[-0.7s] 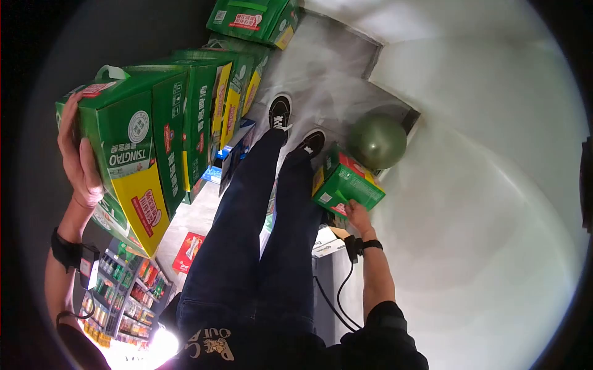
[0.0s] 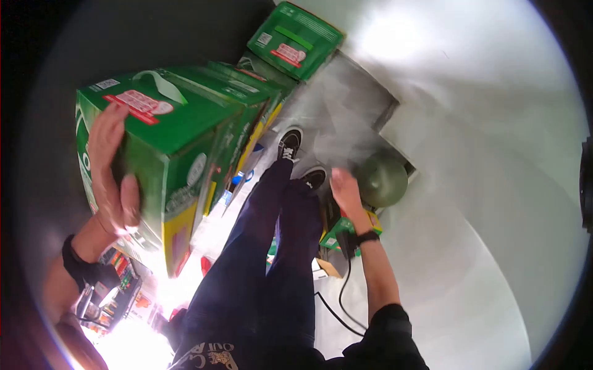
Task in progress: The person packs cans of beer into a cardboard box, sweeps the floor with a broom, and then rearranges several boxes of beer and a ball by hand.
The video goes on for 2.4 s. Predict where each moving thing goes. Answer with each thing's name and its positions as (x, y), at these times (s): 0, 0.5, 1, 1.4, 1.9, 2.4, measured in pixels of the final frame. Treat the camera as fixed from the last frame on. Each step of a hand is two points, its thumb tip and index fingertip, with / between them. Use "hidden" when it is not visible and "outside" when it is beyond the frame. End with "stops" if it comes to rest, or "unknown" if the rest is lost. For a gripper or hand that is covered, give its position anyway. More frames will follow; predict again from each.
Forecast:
green Tsingtao beer box: (295, 42) (298, 42) (322, 81) (367, 222) (354, 262) (360, 260)
left hand: (130, 175)/(119, 117) (131, 194)/(126, 135) (135, 177)/(125, 125) (132, 176)/(118, 126) (130, 154)/(122, 109) (127, 163)/(113, 114)
right hand: (333, 180)/(335, 173) (279, 39)/(291, 37) (309, 86)/(319, 89) (371, 272)/(376, 272) (360, 296)/(361, 291) (362, 293)/(367, 288)

